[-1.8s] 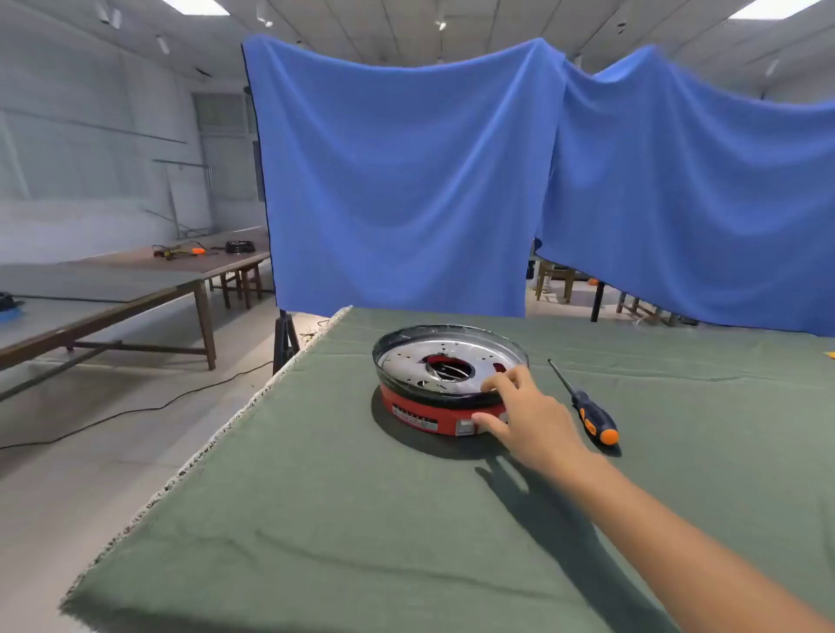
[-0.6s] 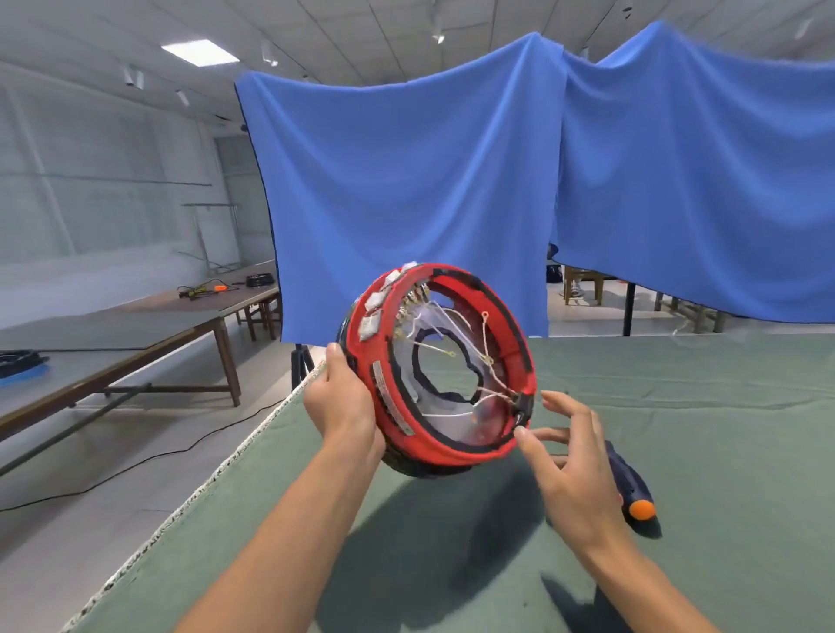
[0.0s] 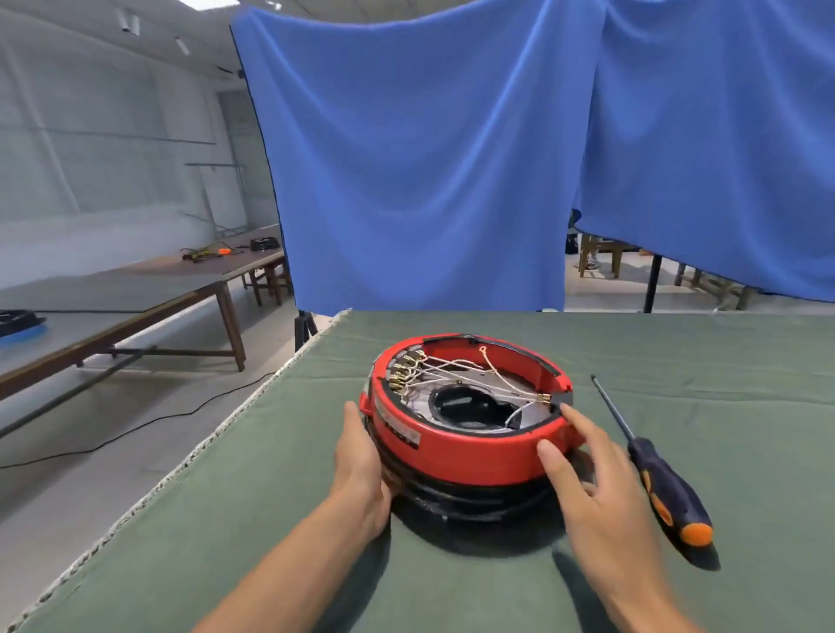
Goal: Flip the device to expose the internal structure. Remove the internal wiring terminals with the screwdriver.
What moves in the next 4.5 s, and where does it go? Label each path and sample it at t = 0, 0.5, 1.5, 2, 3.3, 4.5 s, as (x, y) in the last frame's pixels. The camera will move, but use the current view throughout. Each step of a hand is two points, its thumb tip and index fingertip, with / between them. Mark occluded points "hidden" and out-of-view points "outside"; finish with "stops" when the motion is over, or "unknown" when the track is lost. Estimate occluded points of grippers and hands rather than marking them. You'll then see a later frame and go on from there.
round red and black appliance base: (467, 424) (472, 446) (522, 445) (518, 439) (523, 437) (500, 442)
black and orange screwdriver: (655, 472) (655, 472) (565, 336) (606, 344) (676, 263) (616, 223)
left hand: (355, 401)/(400, 404) (369, 409)/(360, 413) (479, 422)/(426, 393) (408, 387)/(395, 366) (436, 402)/(450, 409) (462, 432)/(459, 451)
right hand: (538, 443)/(552, 401) (618, 438)/(632, 404) (571, 343)/(576, 334) (627, 309)/(633, 331) (618, 265)/(600, 293) (570, 234)/(584, 263)

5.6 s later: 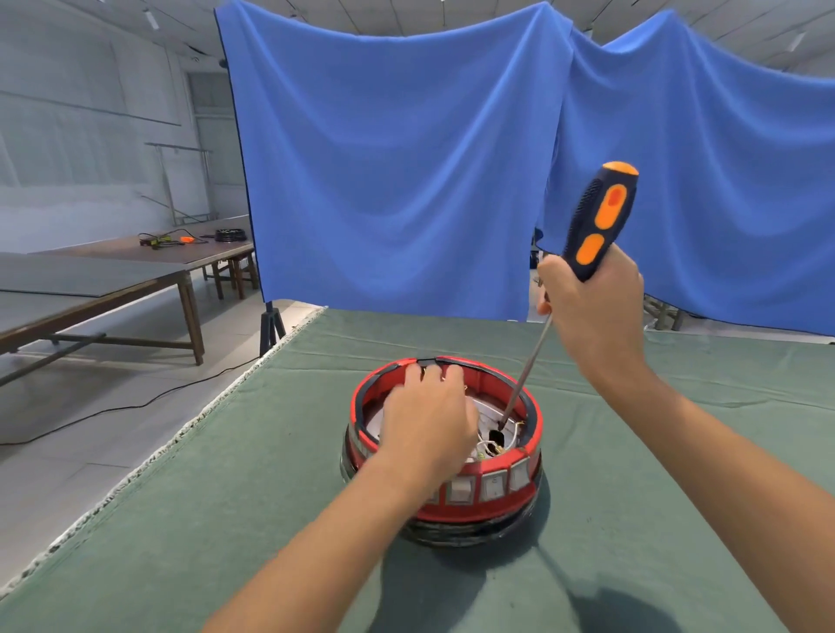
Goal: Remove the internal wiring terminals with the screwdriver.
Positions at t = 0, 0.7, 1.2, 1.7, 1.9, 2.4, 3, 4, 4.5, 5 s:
round red and black appliance base: (450, 450) (472, 465) (449, 474) (438, 475) stops
black and orange screwdriver: (586, 256) (584, 311) (638, 289) (593, 282) (584, 282) (568, 247) (569, 256) (545, 274) (590, 247) (578, 265)
left hand: (466, 390)/(452, 378) (395, 411)/(390, 406) (437, 394)/(403, 381) (451, 385)/(475, 376) (456, 391)/(482, 375) (466, 397)/(474, 375) (478, 402)/(482, 369) (491, 409)/(481, 384) (508, 410)/(485, 380) (504, 410)/(486, 379)
right hand: (550, 266)/(562, 286) (549, 299)/(541, 309) (599, 272)/(588, 300) (560, 275)/(553, 298) (552, 276)/(554, 299) (537, 255)/(545, 277) (538, 262)/(549, 283) (518, 274)/(541, 289) (562, 255)/(576, 272) (544, 267)/(553, 287)

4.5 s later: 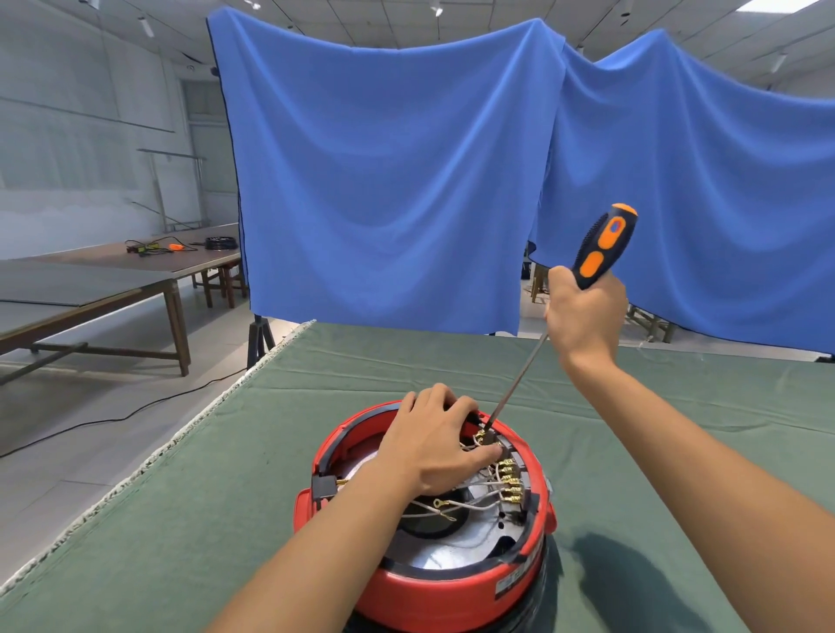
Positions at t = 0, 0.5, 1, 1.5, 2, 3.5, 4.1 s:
round red and black appliance base: (431, 516) (431, 515) (431, 514) (430, 516) (431, 512) (432, 518) (458, 524)
black and orange screwdriver: (588, 268) (576, 289) (610, 282) (610, 292) (577, 301) (594, 270) (542, 283)
left hand: (501, 440)/(477, 405) (497, 440)/(478, 404) (496, 438)/(478, 402) (494, 435)/(479, 400) (504, 433)/(485, 404) (446, 398)/(456, 389) (456, 394)/(444, 403)
right hand: (558, 275)/(574, 294) (540, 290)/(549, 310) (575, 284)/(586, 303) (571, 291)/(583, 312) (541, 300)/(552, 321) (563, 276)/(577, 293) (511, 287)/(536, 302)

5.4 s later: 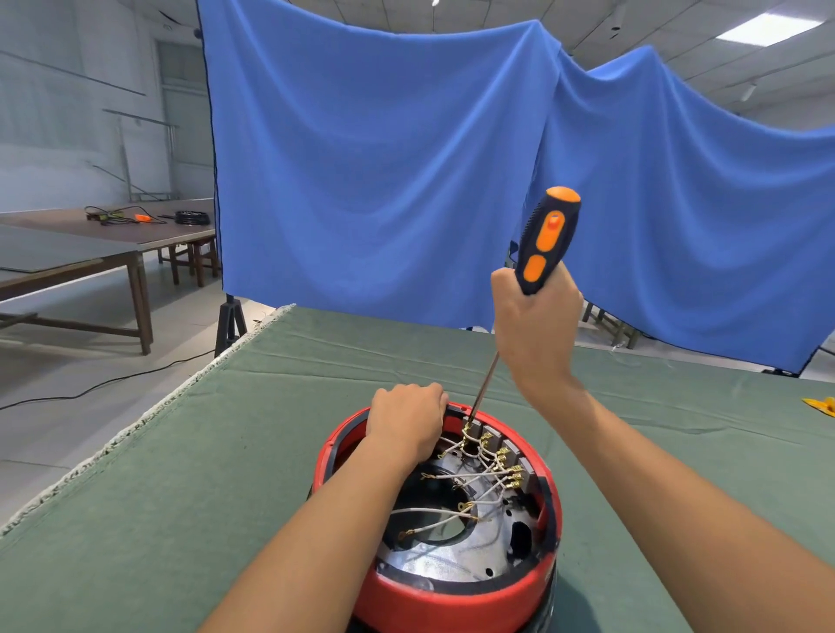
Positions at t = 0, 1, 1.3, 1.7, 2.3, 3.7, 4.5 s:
black and orange screwdriver: (532, 271) (547, 301) (558, 272) (546, 250) (527, 303) (538, 261) (564, 265)
left hand: (439, 384)/(430, 394) (461, 409)/(457, 392) (465, 406)/(448, 409) (465, 405)/(449, 408) (465, 406)/(457, 393) (446, 401)/(443, 402) (447, 404)/(429, 408)
right hand: (503, 274)/(523, 291) (515, 293)/(538, 316) (523, 276)/(548, 297) (524, 255)/(535, 275) (495, 296)/(519, 318) (507, 266)/(528, 285) (544, 274)/(545, 286)

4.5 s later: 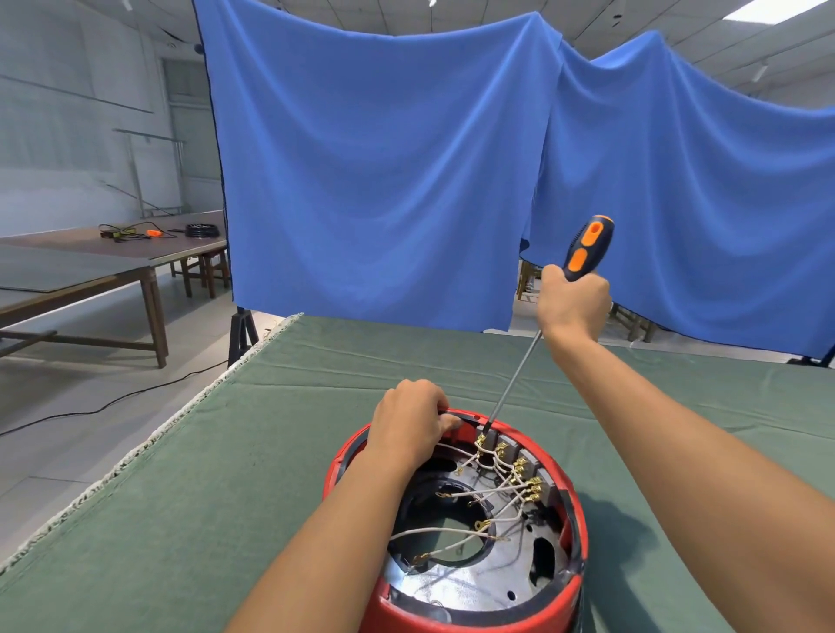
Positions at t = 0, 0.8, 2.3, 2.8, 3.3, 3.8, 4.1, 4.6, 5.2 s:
round red and black appliance base: (457, 529) (452, 528) (452, 528) (450, 526) (450, 530) (452, 534) (451, 537) (463, 545) (464, 548)
black and orange screwdriver: (577, 262) (586, 260) (621, 280) (629, 291) (630, 309) (660, 290) (654, 281) (627, 276) (598, 283)
left hand: (459, 412)/(440, 417) (459, 411)/(447, 414) (446, 429)/(456, 440) (457, 428)/(462, 444) (442, 406)/(444, 426) (459, 418)/(460, 427) (475, 416)/(488, 406) (456, 417)/(442, 437) (475, 413)/(463, 422)
right hand: (555, 273)/(557, 286) (554, 268)/(572, 288) (582, 286)/(591, 303) (591, 291)/(600, 309) (592, 307)/(592, 320) (614, 290)/(622, 308) (608, 284)/(628, 308) (578, 281)/(603, 308) (553, 284)/(574, 308)

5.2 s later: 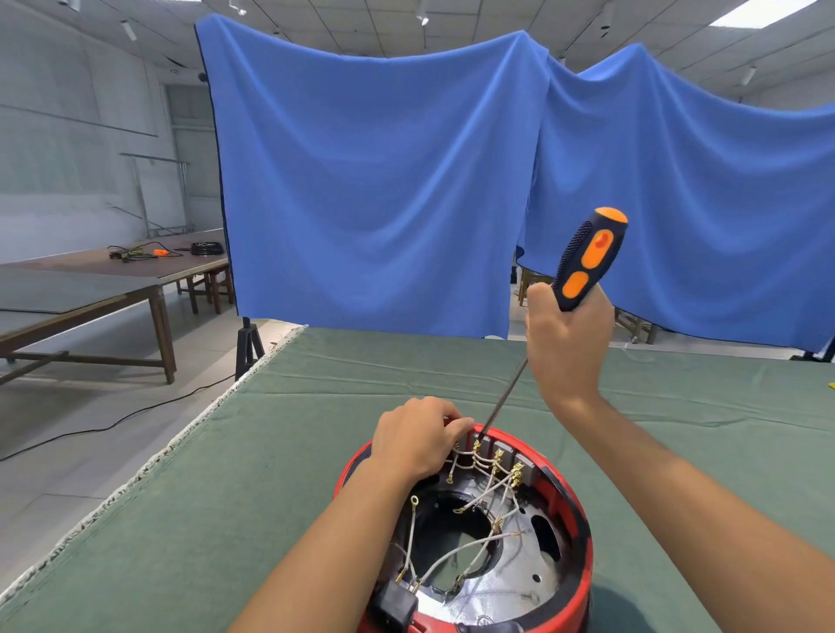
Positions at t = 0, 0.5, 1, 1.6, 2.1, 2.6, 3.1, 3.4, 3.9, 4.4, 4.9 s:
black and orange screwdriver: (573, 287) (557, 266) (589, 281) (534, 276) (569, 284) (595, 280) (583, 280) (578, 284) (579, 281) (584, 279) (588, 280)
left hand: (471, 411)/(461, 421) (466, 410)/(459, 419) (463, 407)/(459, 417) (459, 408)/(457, 418) stops
right hand: (534, 289)/(552, 311) (530, 275)/(549, 291) (559, 288)/(564, 304) (502, 285)/(526, 301) (547, 294)/(550, 305) (558, 288)/(570, 307) (537, 288)/(558, 307) (537, 290)/(553, 310) (538, 289)/(556, 304) (545, 286)/(568, 304) (548, 288)/(566, 307)

